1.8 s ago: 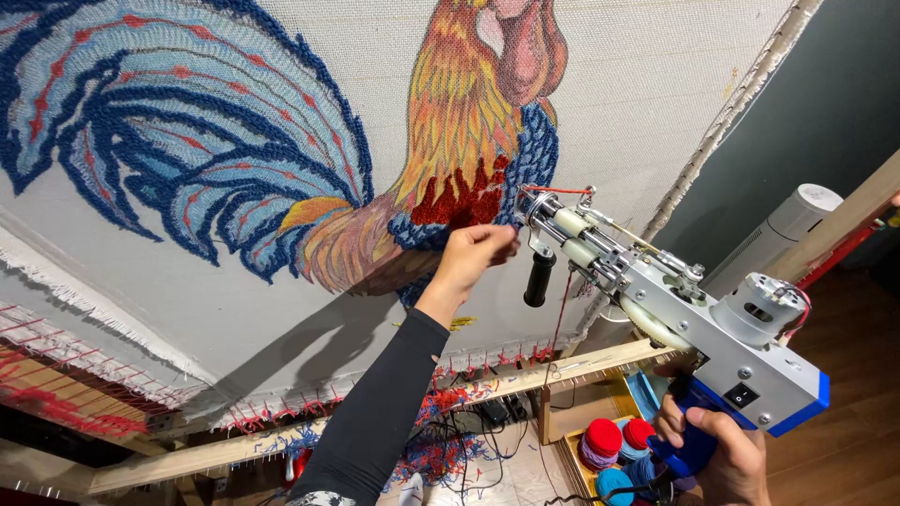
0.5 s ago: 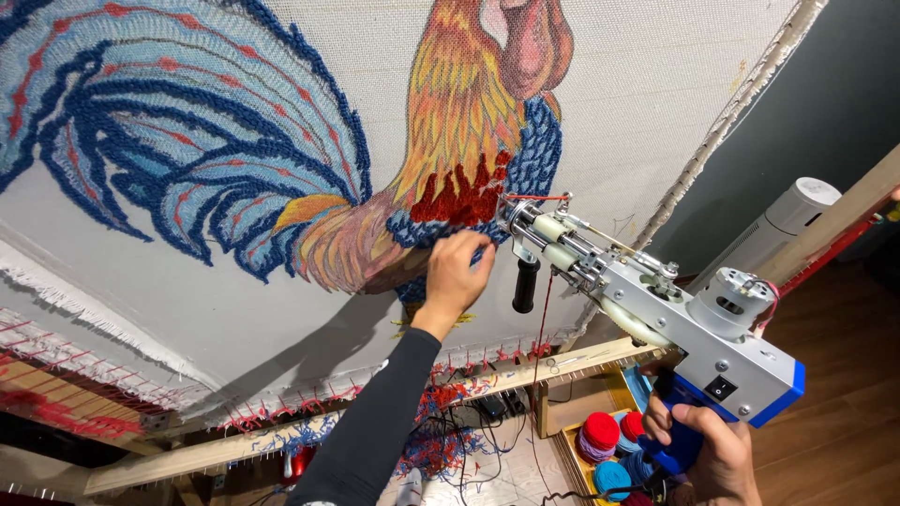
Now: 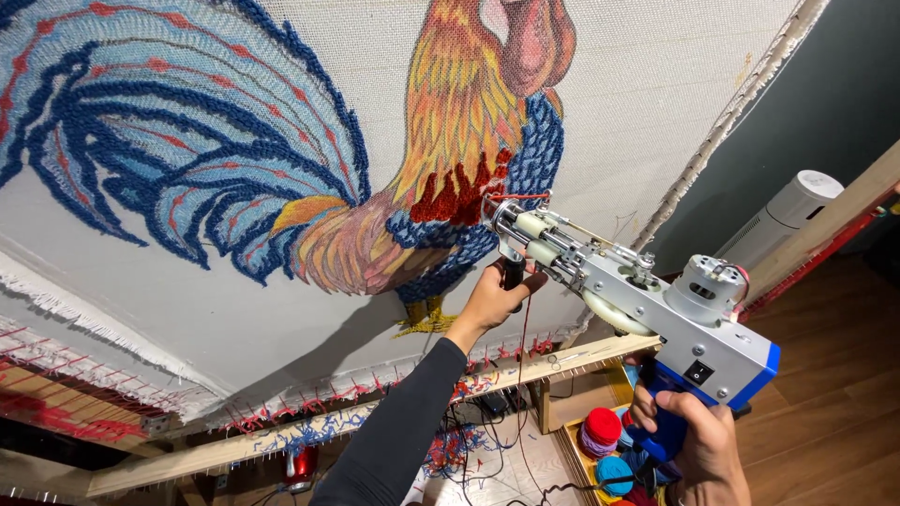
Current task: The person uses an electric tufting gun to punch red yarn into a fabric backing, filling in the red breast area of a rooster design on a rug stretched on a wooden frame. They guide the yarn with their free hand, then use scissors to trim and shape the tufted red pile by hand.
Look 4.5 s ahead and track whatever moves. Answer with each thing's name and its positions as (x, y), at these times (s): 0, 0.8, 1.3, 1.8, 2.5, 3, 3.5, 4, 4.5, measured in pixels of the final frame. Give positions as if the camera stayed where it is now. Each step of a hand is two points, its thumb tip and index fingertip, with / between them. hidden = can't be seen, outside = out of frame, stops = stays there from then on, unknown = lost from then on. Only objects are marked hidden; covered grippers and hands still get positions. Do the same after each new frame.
silver and blue electric tufting gun: (655, 309) (609, 299) (591, 295) (605, 300) (679, 315) (651, 309) (611, 303) (603, 294) (634, 303)
left hand: (542, 280)/(532, 266) (528, 255)/(516, 250) (524, 250)/(512, 253) (514, 253)/(517, 245) (557, 278)/(562, 279) (537, 276)/(536, 275) (511, 264)/(516, 248) (525, 243)/(522, 241) (532, 262)/(534, 260)
right hand: (665, 397)/(651, 349) (610, 371)/(609, 357) (585, 365)/(582, 367) (598, 369)/(593, 354) (688, 411)/(672, 385) (657, 394)/(632, 362) (605, 372)/(600, 366) (595, 366)/(584, 350) (635, 386)/(629, 372)

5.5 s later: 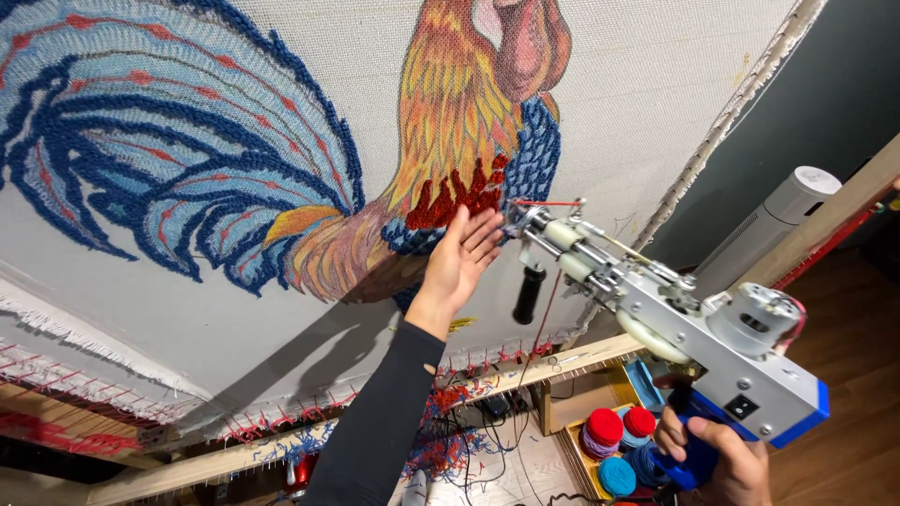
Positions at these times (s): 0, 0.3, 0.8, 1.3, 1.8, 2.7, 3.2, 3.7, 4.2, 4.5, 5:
silver and blue electric tufting gun: (683, 332) (700, 331) (666, 333) (646, 325) (638, 322) (583, 314) (583, 313) (586, 313) (627, 326) (676, 328) (666, 329)
left hand: (460, 212)/(491, 213) (478, 201)/(490, 197) (507, 294)/(515, 271) (522, 303)/(533, 280) (529, 296)/(531, 278) (479, 258)/(471, 269) (482, 253)/(475, 262) (491, 249)/(491, 247) (521, 265)/(515, 239) (548, 276)/(555, 281) (543, 285)/(545, 286)
right hand: (701, 426)/(686, 374) (709, 430)/(679, 382) (677, 427)/(651, 385) (652, 416)/(623, 379) (645, 413)/(617, 375) (554, 383)/(542, 374) (551, 385)/(540, 371) (563, 386)/(559, 374) (615, 403)/(624, 389) (677, 414)/(665, 386) (665, 414)/(651, 382)

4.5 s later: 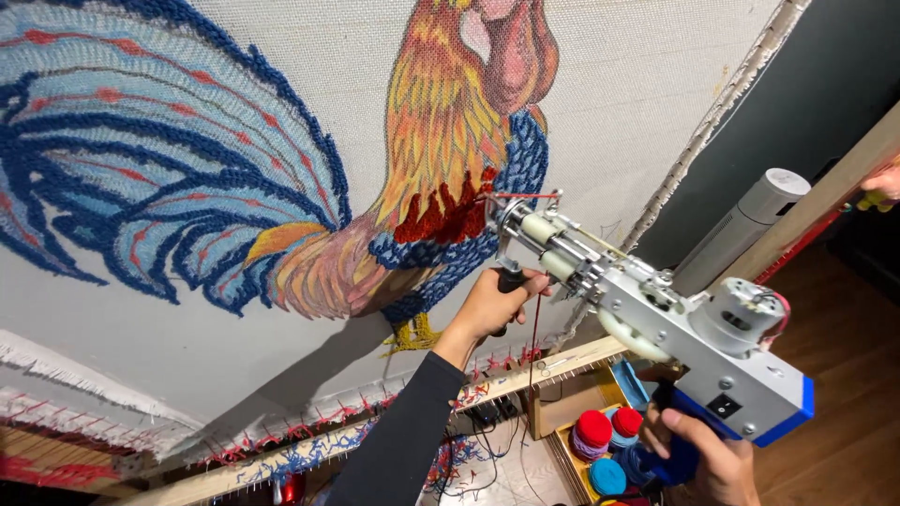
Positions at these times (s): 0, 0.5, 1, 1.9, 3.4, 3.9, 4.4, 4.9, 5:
silver and blue electric tufting gun: (669, 329) (660, 330) (645, 329) (589, 309) (696, 335) (693, 333) (668, 337) (643, 333) (643, 333)
left hand: (541, 280)/(548, 285) (536, 289)/(538, 289) (529, 288)/(528, 291) (501, 253)/(493, 255) (485, 218)/(495, 220) (472, 212)/(480, 218) (491, 263)/(500, 255) (529, 294)/(528, 295) (529, 294)/(528, 295)
right hand: (673, 414)/(660, 386) (661, 415)/(646, 383) (645, 408)/(629, 379) (575, 382)/(565, 370) (708, 427)/(683, 381) (701, 422)/(671, 385) (674, 425)/(644, 388) (649, 420)/(621, 385) (648, 418)/(621, 384)

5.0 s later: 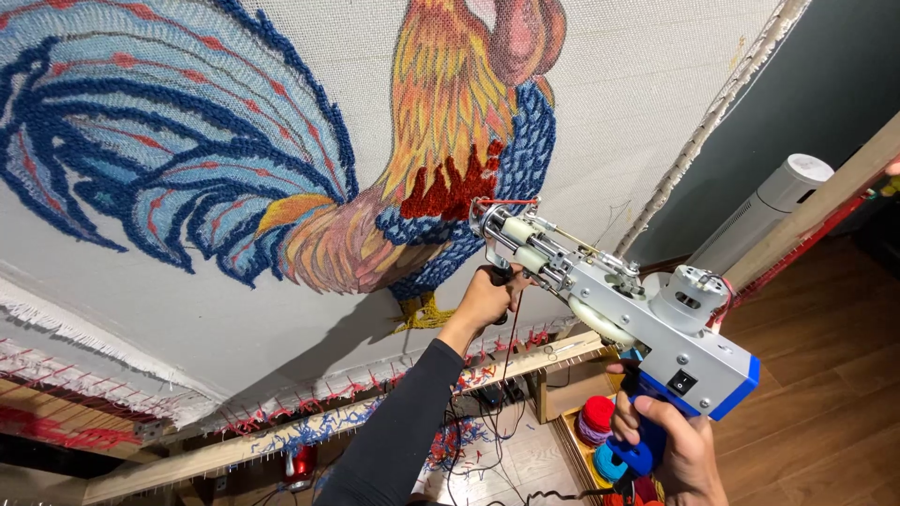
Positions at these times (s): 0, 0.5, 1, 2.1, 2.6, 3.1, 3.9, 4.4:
silver and blue electric tufting gun: (641, 318) (640, 316) (655, 314) (585, 297) (590, 295) (659, 306) (573, 309) (485, 311)
left hand: (529, 277)/(529, 278) (533, 281)/(530, 288) (544, 275)/(537, 270) (510, 245)/(501, 249) (512, 240)/(495, 240) (541, 260)/(543, 259) (456, 296)/(455, 299) (391, 322)/(394, 330)
right hand: (640, 401)/(615, 367) (642, 400)/(616, 367) (655, 402)/(626, 365) (576, 374)/(571, 362) (575, 370)/(564, 355) (662, 398)/(647, 374) (735, 305)/(644, 291) (483, 197)/(489, 204)

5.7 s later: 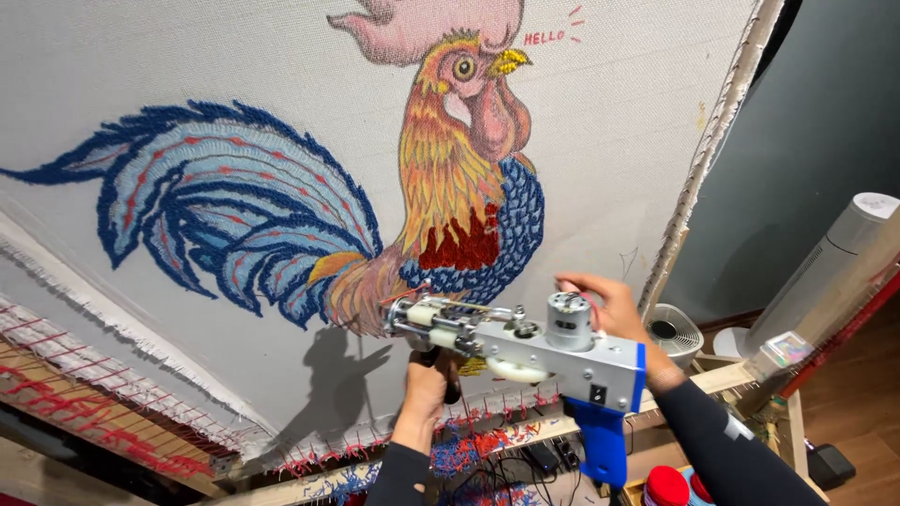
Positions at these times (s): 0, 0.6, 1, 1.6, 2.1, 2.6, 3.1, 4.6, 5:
silver and blue electric tufting gun: (546, 354) (668, 335) (668, 350) (648, 334) (602, 321) (592, 317) (615, 323) (646, 331) (636, 324)
left hand: (449, 346)/(455, 358) (541, 307)/(542, 301) (558, 307)/(553, 303) (546, 299)/(544, 298) (531, 281)/(526, 287) (526, 275)/(528, 277) (535, 277)/(533, 279) (544, 301)/(545, 294) (543, 298)/(537, 293)
right hand: (565, 291)/(560, 276) (682, 400)/(671, 400) (672, 415)/(677, 411) (649, 398)/(646, 388) (602, 385)/(603, 381) (587, 379)/(589, 377) (607, 387)/(610, 382) (644, 398)/(645, 394) (632, 391)/(627, 382)

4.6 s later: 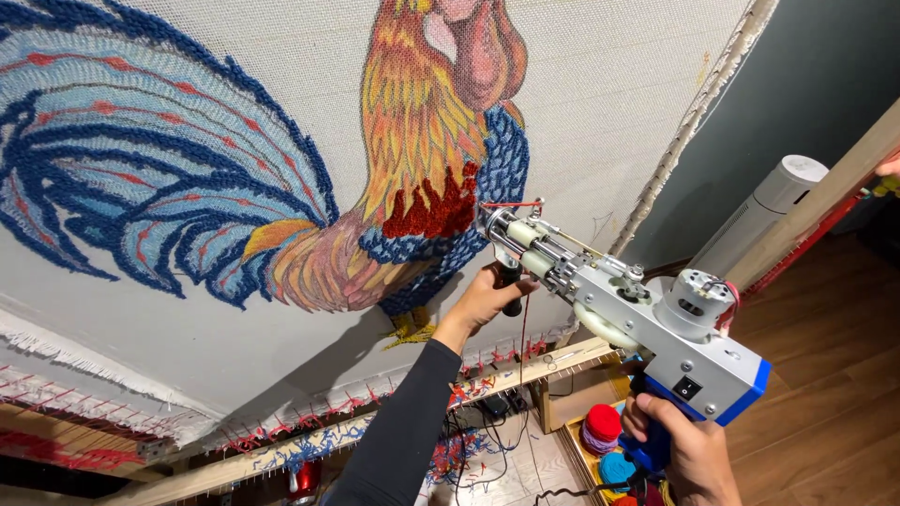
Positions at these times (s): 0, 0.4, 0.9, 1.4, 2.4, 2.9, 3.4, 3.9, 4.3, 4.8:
silver and blue electric tufting gun: (644, 323) (635, 317) (579, 306) (576, 307) (659, 323) (695, 331) (685, 332) (648, 320) (638, 313) (579, 310)
left hand: (533, 286)/(531, 277) (532, 284)/(524, 277) (498, 259)/(494, 258) (505, 255)/(500, 250) (535, 274)/(540, 274) (529, 246)/(547, 253) (495, 241)/(506, 238) (541, 283)/(533, 283) (535, 282)/(530, 274) (512, 258)/(506, 266)
right hand: (644, 398)/(643, 392) (634, 391)/(624, 378) (561, 377)/(554, 361) (564, 378)/(561, 374) (661, 399)/(659, 379) (691, 411)/(667, 371) (684, 408)/(666, 373) (650, 398)/(644, 380) (639, 393)/(630, 365) (578, 390)/(581, 382)

